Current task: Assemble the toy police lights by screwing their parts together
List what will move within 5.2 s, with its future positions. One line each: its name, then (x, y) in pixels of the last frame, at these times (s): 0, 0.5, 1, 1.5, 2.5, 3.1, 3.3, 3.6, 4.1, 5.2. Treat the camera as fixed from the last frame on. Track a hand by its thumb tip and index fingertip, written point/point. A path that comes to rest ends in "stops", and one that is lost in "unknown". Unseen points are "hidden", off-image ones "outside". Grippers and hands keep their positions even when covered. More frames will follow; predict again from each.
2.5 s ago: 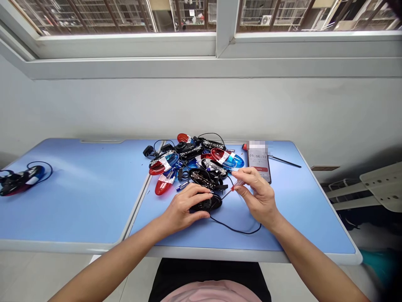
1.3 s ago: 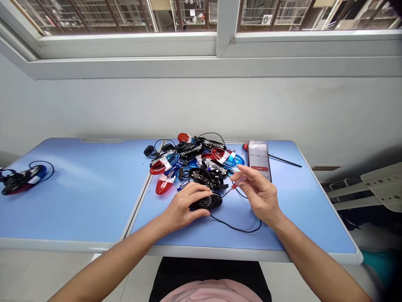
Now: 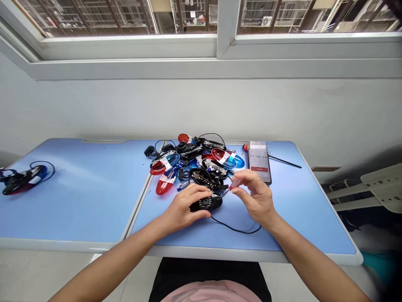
left hand: (211, 214)/(215, 195) (210, 211)/(213, 192) (209, 207)/(212, 188) (209, 206)/(209, 190) (210, 206)/(210, 190) (210, 207)/(211, 190) (210, 206)/(210, 190) (210, 207)/(210, 191) (210, 207)/(210, 191) (213, 209)/(205, 192)
right hand: (235, 185)/(234, 178) (238, 183)/(232, 177) (236, 184)/(232, 174) (236, 188)/(228, 182) (239, 183)/(233, 167) (239, 181)/(235, 167) (242, 179)/(239, 164) (240, 180)/(236, 170) stops

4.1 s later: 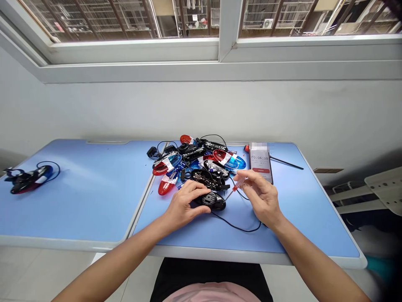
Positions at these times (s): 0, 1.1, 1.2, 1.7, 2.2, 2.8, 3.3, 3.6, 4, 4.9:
black toy light base with wired button: (209, 200) (207, 200) (208, 202) (208, 213) (210, 205) (210, 205) (209, 203) (209, 203) (208, 199) (209, 199)
left hand: (211, 207)/(212, 192) (214, 210)/(206, 192) (214, 213)/(210, 192) (201, 216)/(219, 216) (212, 222)/(214, 195) (211, 218)/(216, 194) (213, 214)/(217, 192) (212, 215)/(217, 191) (213, 208)/(213, 187) (212, 206)/(212, 189)
right hand: (240, 183)/(235, 174) (241, 181)/(236, 173) (242, 180)/(237, 171) (239, 182)/(236, 173) (243, 184)/(242, 176) (241, 185)/(232, 179) (241, 192)/(230, 195) (236, 190)/(229, 184) (241, 185)/(232, 179) (239, 182)/(234, 176)

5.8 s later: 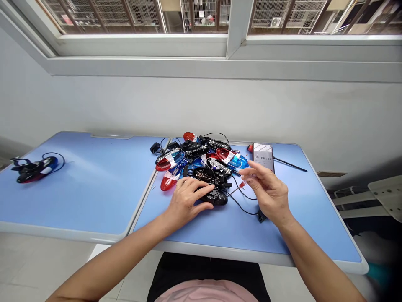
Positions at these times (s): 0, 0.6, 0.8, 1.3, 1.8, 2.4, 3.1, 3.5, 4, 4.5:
small screwdriver with clear red handle: (242, 185) (239, 183) (239, 184) (237, 185) (239, 183) (241, 185) (247, 180) (252, 176) stops
right hand: (247, 178)/(245, 165) (242, 178)/(240, 166) (240, 177)/(239, 166) (239, 180)/(240, 174) (243, 178)/(242, 164) (245, 175)/(243, 158) (256, 169)/(255, 155) (253, 169)/(254, 157) (253, 171)/(252, 159) (254, 171)/(253, 160)

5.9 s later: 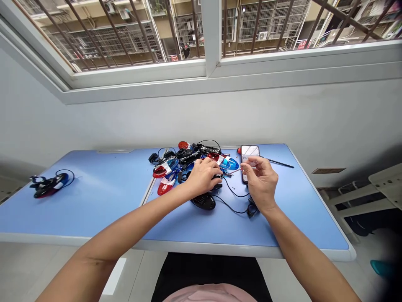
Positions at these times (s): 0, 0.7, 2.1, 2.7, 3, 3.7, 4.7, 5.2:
small screwdriver with clear red handle: (242, 169) (238, 173) (224, 183) (222, 182) (219, 183) (221, 183) (217, 183) (218, 182)
left hand: (221, 178)/(223, 176) (207, 204)/(203, 199) (204, 210)/(210, 188) stops
right hand: (243, 163)/(246, 158) (237, 168)/(240, 164) (228, 179)/(223, 171) (227, 179)/(223, 162) (222, 183)/(219, 175) (223, 181)/(217, 173) (219, 183)/(217, 176) (222, 178)/(217, 171)

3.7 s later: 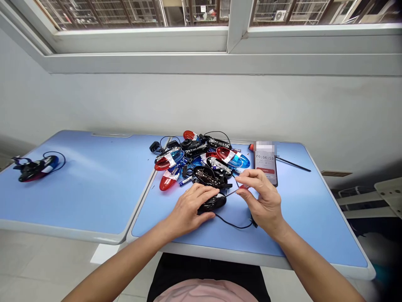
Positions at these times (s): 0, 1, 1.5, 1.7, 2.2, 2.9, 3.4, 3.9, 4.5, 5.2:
left hand: (214, 212)/(221, 191) (214, 213)/(222, 190) (214, 212)/(222, 189) (214, 212)/(222, 189) (214, 213)/(222, 189) (213, 213)/(222, 189) (214, 212)/(222, 189) (214, 213)/(222, 189) (213, 208)/(219, 190) (208, 203)/(208, 189)
right hand: (240, 185)/(235, 177) (236, 189)/(236, 181) (240, 183)/(235, 174) (237, 186)/(235, 173) (239, 183)/(239, 169) (238, 185)/(236, 174) (243, 182)/(245, 165) (237, 186)/(238, 176) (247, 179)/(245, 168) (239, 182)/(233, 175)

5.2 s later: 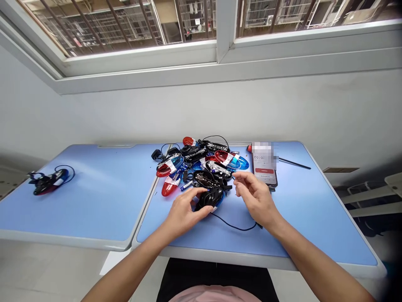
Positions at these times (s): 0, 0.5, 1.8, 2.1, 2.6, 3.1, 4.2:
small screwdriver with clear red handle: (238, 183) (231, 194) (239, 183) (234, 192) (236, 197) (235, 195) (258, 189)
black toy light base with wired button: (209, 199) (211, 198) (208, 207) (208, 205) (210, 201) (205, 201) (195, 205)
red, white and blue oval light cover: (214, 206) (212, 210) hidden hidden (215, 216) (224, 226) (224, 226)
left hand: (209, 205)/(208, 192) (211, 208)/(210, 190) (206, 218)/(210, 192) (202, 216)/(209, 194) (214, 212)/(211, 195) (209, 198)/(211, 193) (201, 196)/(199, 199)
right hand: (237, 183)/(231, 177) (221, 198)/(217, 187) (237, 185)/(233, 188) (230, 193)/(227, 198) (224, 203)/(222, 190) (226, 196)/(222, 192) (271, 179)/(256, 173)

